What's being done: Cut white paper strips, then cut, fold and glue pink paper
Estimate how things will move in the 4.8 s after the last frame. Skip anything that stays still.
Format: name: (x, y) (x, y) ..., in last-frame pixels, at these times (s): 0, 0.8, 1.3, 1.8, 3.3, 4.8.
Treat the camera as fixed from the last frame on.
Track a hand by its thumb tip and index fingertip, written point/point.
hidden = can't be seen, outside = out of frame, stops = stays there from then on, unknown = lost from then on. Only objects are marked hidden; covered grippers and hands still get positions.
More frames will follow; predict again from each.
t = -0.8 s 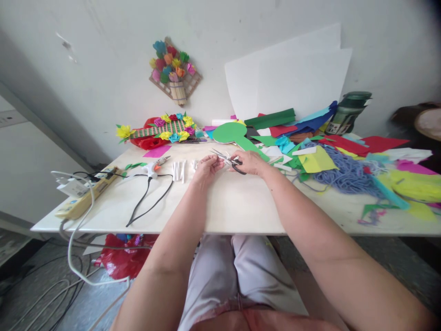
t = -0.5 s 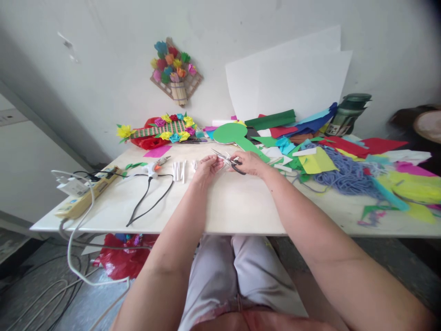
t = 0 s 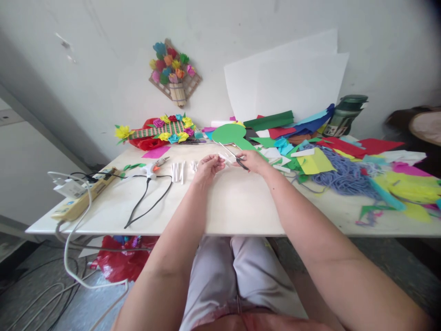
left hand: (219, 157)/(219, 158) (219, 156)/(217, 159) (222, 157)/(221, 158) (225, 158)/(223, 162) (224, 158)/(221, 160) (209, 153)/(208, 150)
right hand: (231, 165)/(234, 160) (242, 170)/(243, 163) (227, 159)/(228, 164) (227, 165)/(231, 167) (230, 160)/(233, 165) (228, 166)/(225, 165)

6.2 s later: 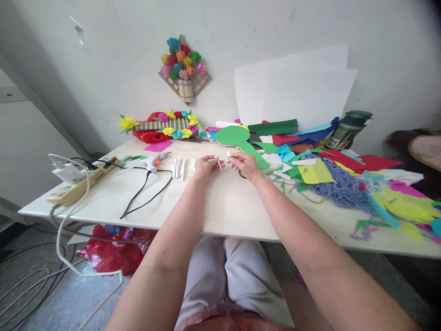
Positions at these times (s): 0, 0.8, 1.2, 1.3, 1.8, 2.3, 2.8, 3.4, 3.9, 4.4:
right hand: (229, 160)/(228, 159) (226, 166)/(227, 165) (226, 167)/(227, 165) (226, 166)/(227, 165) (223, 164)/(225, 169) (222, 165)/(227, 170) (224, 164)/(228, 168) stops

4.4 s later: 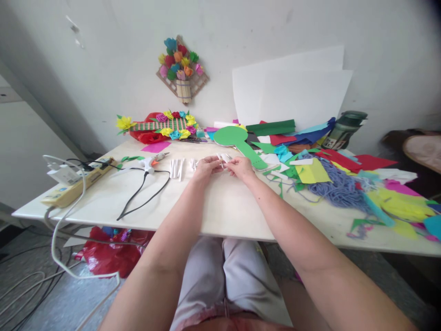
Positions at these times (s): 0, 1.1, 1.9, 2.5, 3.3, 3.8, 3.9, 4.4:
left hand: (224, 161)/(223, 161) (224, 160)/(223, 163) (225, 159)/(222, 162) (222, 155)/(219, 162) (222, 156)/(220, 164) (207, 148)/(211, 153) (203, 148)/(206, 153) (219, 167)/(215, 167)

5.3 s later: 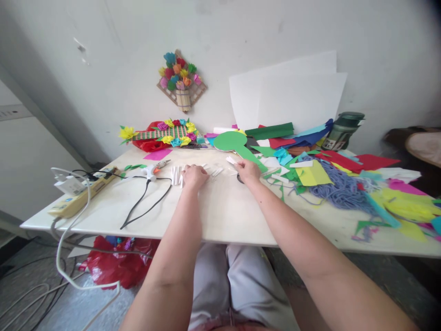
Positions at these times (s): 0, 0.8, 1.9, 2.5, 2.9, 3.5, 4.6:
black-handled scissors: (238, 176) (238, 176) (238, 176) (238, 176) (238, 176) (239, 170) (242, 163)
bunch of white paper strips: (232, 161) (229, 164) (229, 163) (225, 173) (226, 175) (219, 170) (217, 163)
left hand: (207, 175)/(206, 175) (211, 166)/(212, 164) (217, 173)/(218, 170) (218, 168)/(216, 171) (229, 176)/(224, 174) (219, 168)/(217, 170) (219, 163)/(220, 163)
right hand: (235, 164)/(237, 166) (232, 166)/(233, 168) (231, 164)/(233, 168) (229, 170)/(228, 171) (242, 171)/(239, 167) (244, 175)/(241, 170) (242, 165)/(244, 162)

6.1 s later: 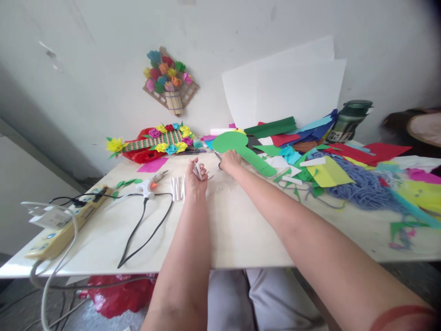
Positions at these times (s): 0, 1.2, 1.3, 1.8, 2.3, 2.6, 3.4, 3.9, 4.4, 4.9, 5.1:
bunch of white paper strips: (198, 170) (210, 174) (211, 173) (212, 173) (212, 173) (211, 173) (213, 173) stops
left hand: (191, 158)/(198, 159) (208, 161)/(212, 163) (210, 161)/(212, 163) (211, 162)/(213, 165) (211, 162)/(213, 165) (211, 162)/(213, 165) (213, 162)/(215, 165) (214, 162)/(216, 166) stops

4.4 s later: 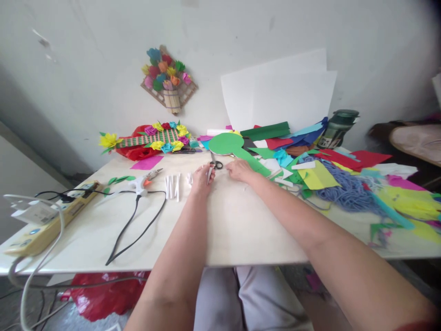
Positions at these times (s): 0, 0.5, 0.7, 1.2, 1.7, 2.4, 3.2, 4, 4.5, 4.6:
bunch of white paper strips: (209, 173) (210, 173) (210, 173) (212, 174) (214, 172) (221, 173) (229, 181) hidden hidden hidden
left hand: (211, 162)/(212, 166) (212, 163)/(213, 166) (212, 163)/(214, 166) (216, 165)/(217, 169) (220, 165)/(220, 170) (229, 177)/(227, 170) (209, 168)/(212, 167) (200, 172)/(200, 171) (204, 181)/(206, 176) (206, 181)/(208, 174)
right hand: (231, 169)/(230, 170) (221, 173)/(225, 165) (225, 174)/(230, 166) (247, 175)/(247, 169) (241, 176)/(244, 168) (266, 161)/(262, 159) (241, 177)/(235, 172) (224, 187)/(220, 181) (234, 177)/(227, 175) (235, 176)/(229, 173)

